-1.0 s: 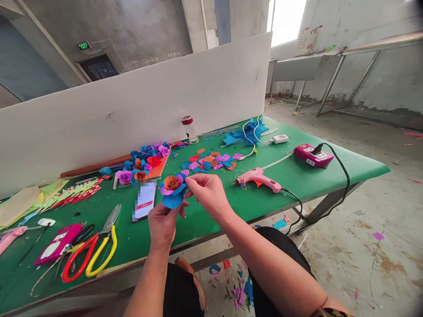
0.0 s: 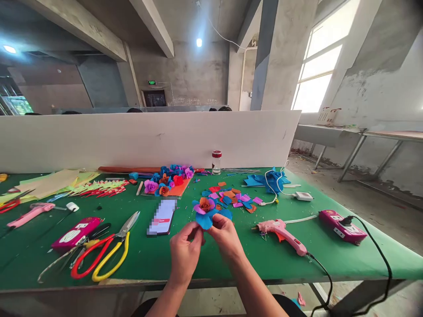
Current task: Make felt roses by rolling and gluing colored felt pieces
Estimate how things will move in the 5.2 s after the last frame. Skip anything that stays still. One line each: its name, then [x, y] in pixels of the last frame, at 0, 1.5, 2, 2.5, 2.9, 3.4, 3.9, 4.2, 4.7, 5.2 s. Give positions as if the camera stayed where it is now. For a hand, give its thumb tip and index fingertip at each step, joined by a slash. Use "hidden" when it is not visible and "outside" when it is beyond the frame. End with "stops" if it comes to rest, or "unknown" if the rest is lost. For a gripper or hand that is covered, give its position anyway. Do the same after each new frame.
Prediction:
left hand: [204, 227]/[207, 232] [199, 215]/[200, 213] [199, 217]/[198, 216] [200, 218]/[198, 215] [199, 219]/[197, 219] [197, 216]/[198, 212] [201, 218]/[199, 213] [203, 218]/[199, 216] [207, 218]/[204, 218] [210, 219]/[205, 218]
right hand: [200, 225]/[204, 224] [203, 221]/[205, 219] [202, 221]/[205, 221] [202, 223]/[205, 222] [202, 223]/[203, 223] [205, 218]/[208, 219] [206, 216]/[208, 218] [201, 220]/[202, 224] [209, 214]/[209, 216] [213, 214]/[214, 219]

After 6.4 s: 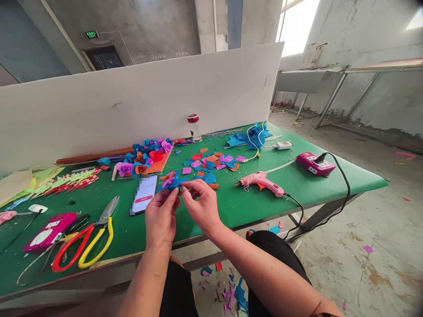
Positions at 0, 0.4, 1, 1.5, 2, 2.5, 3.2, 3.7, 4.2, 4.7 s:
blue, purple and orange felt rose on a wire stem: [171, 182] [166, 180] [171, 182] [159, 179] [153, 191] [164, 191] [162, 184] [176, 179] [184, 175] [178, 199]
left hand: [180, 189]/[175, 190] [172, 187]/[173, 190] [179, 189]/[174, 190] [166, 188]/[169, 187] [164, 198]/[160, 184] [175, 195]/[168, 184] [174, 193]/[173, 193] [179, 190]/[174, 188] [169, 194]/[169, 190] [172, 213]/[172, 199]
right hand: [184, 189]/[177, 189] [186, 187]/[179, 185] [184, 192]/[175, 185] [187, 185]/[181, 186] [182, 186]/[175, 191] [181, 179]/[176, 184] [192, 176]/[186, 177] [174, 194]/[175, 189] [180, 189]/[180, 190] [174, 209]/[173, 207]

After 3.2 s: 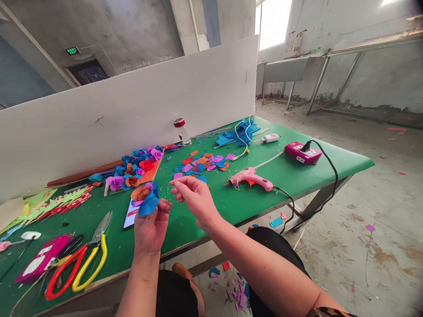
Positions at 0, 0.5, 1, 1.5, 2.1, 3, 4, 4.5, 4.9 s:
blue, purple and orange felt rose on a wire stem: [145, 197] [160, 190] [167, 185] [162, 211] [153, 195] [140, 200] [140, 204] [135, 206] [140, 203]
pink hot glue gun: [251, 177] [251, 177] [251, 177] [251, 177] [251, 177] [251, 177] [206, 164] [189, 175] [181, 184]
left hand: [158, 205]/[159, 204] [164, 201]/[160, 199] [155, 206]/[156, 201] [156, 227]/[155, 211] [153, 210]/[159, 207] [156, 204]/[157, 204] [155, 210]/[158, 211] [149, 211]/[152, 212] [153, 209]/[157, 210]
right hand: [174, 185]/[169, 187] [157, 206]/[160, 200] [163, 200]/[165, 200] [159, 221]/[160, 219] [160, 205]/[168, 204] [165, 199]/[171, 199] [205, 174]/[209, 178] [180, 184]/[182, 188] [174, 200]/[182, 203]

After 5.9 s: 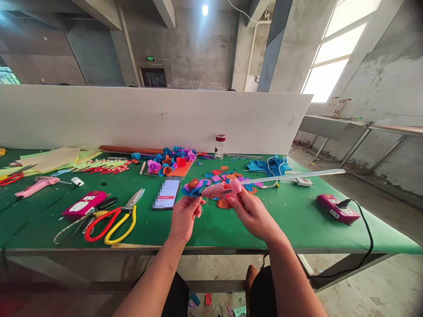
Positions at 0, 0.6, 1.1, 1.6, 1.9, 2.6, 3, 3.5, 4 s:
pink hot glue gun: [223, 189] [223, 190] [228, 189] [225, 190] [225, 189] [255, 187] [271, 198] [271, 201] [281, 205]
right hand: [231, 198]/[229, 200] [230, 199]/[227, 200] [234, 196]/[232, 203] [231, 198]/[230, 202] [232, 196]/[229, 201] [251, 196]/[253, 196] [270, 196]/[276, 208] [268, 190]/[270, 194] [252, 181]/[251, 175]

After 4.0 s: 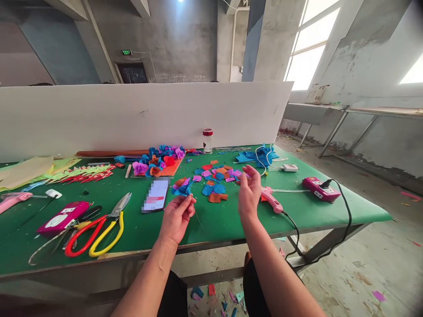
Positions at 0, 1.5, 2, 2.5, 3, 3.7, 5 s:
blue, purple and orange felt rose on a wire stem: [182, 188] [193, 187] [189, 188] [184, 188] [187, 189] [193, 189] [188, 187]
right hand: [239, 174]/[238, 168] [195, 199]/[195, 198] [214, 182]/[211, 186] [212, 187]/[213, 193] [197, 200]/[203, 194] [196, 199]/[202, 198] [201, 193]/[203, 204]

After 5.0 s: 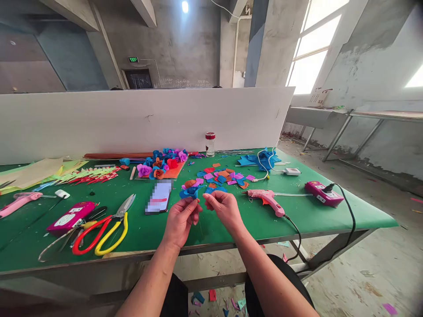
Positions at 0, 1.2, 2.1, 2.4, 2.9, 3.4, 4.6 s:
blue, purple and orange felt rose on a wire stem: [191, 188] [202, 193] [203, 200] [210, 184] [177, 193] stops
left hand: [199, 201]/[198, 203] [195, 200]/[196, 201] [191, 202]/[194, 212] [194, 201]/[195, 203] [197, 223]/[195, 222] [193, 240]/[191, 229] [213, 189]/[208, 194]
right hand: [203, 194]/[205, 205] [204, 201]/[205, 199] [205, 204]/[205, 199] [210, 193]/[213, 194] [199, 216]/[206, 198] [222, 246]/[207, 225] [220, 175]/[220, 186]

